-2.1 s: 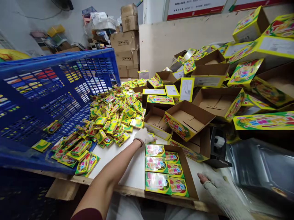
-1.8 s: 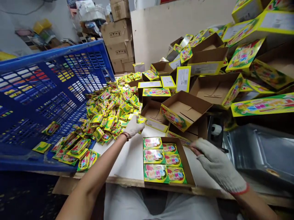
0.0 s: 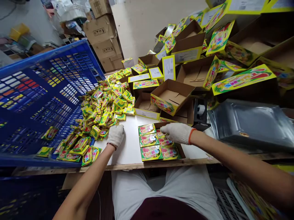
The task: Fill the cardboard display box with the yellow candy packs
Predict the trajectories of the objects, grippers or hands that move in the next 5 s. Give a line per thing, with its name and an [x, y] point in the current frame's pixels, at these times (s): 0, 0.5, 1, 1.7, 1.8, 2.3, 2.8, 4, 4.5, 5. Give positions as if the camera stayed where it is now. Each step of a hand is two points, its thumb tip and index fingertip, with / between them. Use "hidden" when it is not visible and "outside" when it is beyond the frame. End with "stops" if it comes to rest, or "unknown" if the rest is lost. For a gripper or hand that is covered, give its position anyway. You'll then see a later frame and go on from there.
yellow candy pack: [118, 124] [166, 133] [166, 137] [165, 141] stops
yellow candy pack: hidden hidden [104, 121] [148, 116] [153, 124] [167, 130] [162, 129] stops
yellow candy pack: hidden hidden hidden hidden hidden hidden hidden [100, 140] [140, 125] [147, 121]
left hand: [121, 130]/[123, 128] [145, 129]/[143, 120] [109, 121]/[102, 120] [138, 122]/[139, 121] [153, 126]/[153, 128] [152, 126]/[152, 124] [154, 137]/[149, 127] [106, 141]/[98, 134] [117, 129]/[116, 128] [141, 123]/[144, 121]
right hand: [167, 137]/[164, 137] [171, 126]/[164, 128] unknown

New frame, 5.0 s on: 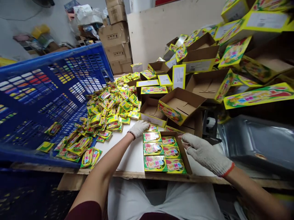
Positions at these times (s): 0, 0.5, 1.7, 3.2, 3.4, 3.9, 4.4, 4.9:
yellow candy pack: [153, 128] [149, 134] [172, 165] [175, 165] stops
yellow candy pack: hidden hidden [135, 127] [171, 143] [172, 149] [170, 152] stops
yellow candy pack: hidden hidden hidden hidden [100, 142] [137, 134] [154, 137] [168, 140]
left hand: [146, 129]/[149, 127] [143, 141]/[141, 129] [135, 132]/[132, 125] [120, 140]/[114, 135] [103, 146]/[99, 143] [132, 133]/[130, 136] [167, 148]/[159, 137] [163, 153]/[154, 138]
right hand: [186, 146]/[176, 140] [166, 133]/[163, 129] [177, 161]/[173, 160] [177, 142]/[175, 142] [175, 145]/[173, 147] [169, 142]/[164, 139] unknown

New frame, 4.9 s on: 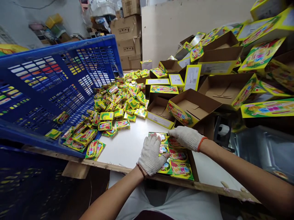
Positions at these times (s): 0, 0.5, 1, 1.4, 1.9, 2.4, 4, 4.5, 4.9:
yellow candy pack: [123, 124] [123, 124] [123, 124] [129, 121] [153, 128] [170, 136] [183, 169] stops
yellow candy pack: hidden hidden hidden hidden [123, 126] [123, 126] [181, 143] [182, 155] [180, 154]
yellow candy pack: hidden hidden hidden hidden [105, 129] [105, 129] [105, 129] [111, 131] [115, 129]
left hand: [169, 155]/[161, 139] [167, 154]/[161, 139] [137, 132]/[138, 126] [128, 126]/[127, 121] [148, 133]/[151, 125] [159, 135]/[165, 131] [178, 153]/[173, 138] [110, 133]/[110, 127] [112, 133]/[111, 128]
right hand: [175, 138]/[169, 136] [183, 141]/[175, 137] [180, 145]/[175, 142] [176, 151]/[171, 146] [185, 144]/[177, 135] unknown

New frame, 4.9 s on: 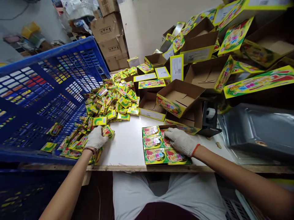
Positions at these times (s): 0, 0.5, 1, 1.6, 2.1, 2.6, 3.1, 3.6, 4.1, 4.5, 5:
yellow candy pack: [108, 131] [175, 125] [169, 130] stops
yellow candy pack: hidden [108, 130] [108, 130] [109, 130] [120, 125] [170, 136] [179, 153] [174, 155] [177, 156] stops
yellow candy pack: hidden [113, 139] [113, 139] [113, 139] [113, 139] [113, 139] [117, 138] [156, 128] [171, 141] [174, 142] [174, 142]
yellow candy pack: [90, 155] [90, 155] [90, 155] [90, 155] [90, 155] [90, 155] [90, 155] [90, 155] [90, 155] [87, 153] [136, 130]
left hand: [107, 135]/[105, 131] [160, 135]/[155, 122] [155, 139]/[150, 128] [109, 135]/[110, 129] [122, 131]/[119, 123] [171, 142]/[171, 133] [117, 141]/[118, 132] [153, 136]/[150, 124] [139, 138]/[134, 128] [97, 154]/[93, 149] [140, 132]/[131, 125]
right hand: [169, 139]/[166, 139] [176, 121]/[174, 120] [174, 125]/[174, 124] [173, 130]/[173, 131] [174, 138]/[173, 139] unknown

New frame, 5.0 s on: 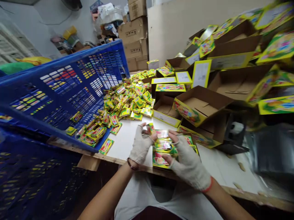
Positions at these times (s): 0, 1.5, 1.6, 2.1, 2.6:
left hand: [153, 132]/[145, 124] [183, 154]/[179, 137] [183, 153]/[179, 137] [185, 163]/[180, 140] [183, 161]/[180, 140]
right hand: [170, 149]/[168, 135] outside outside outside outside

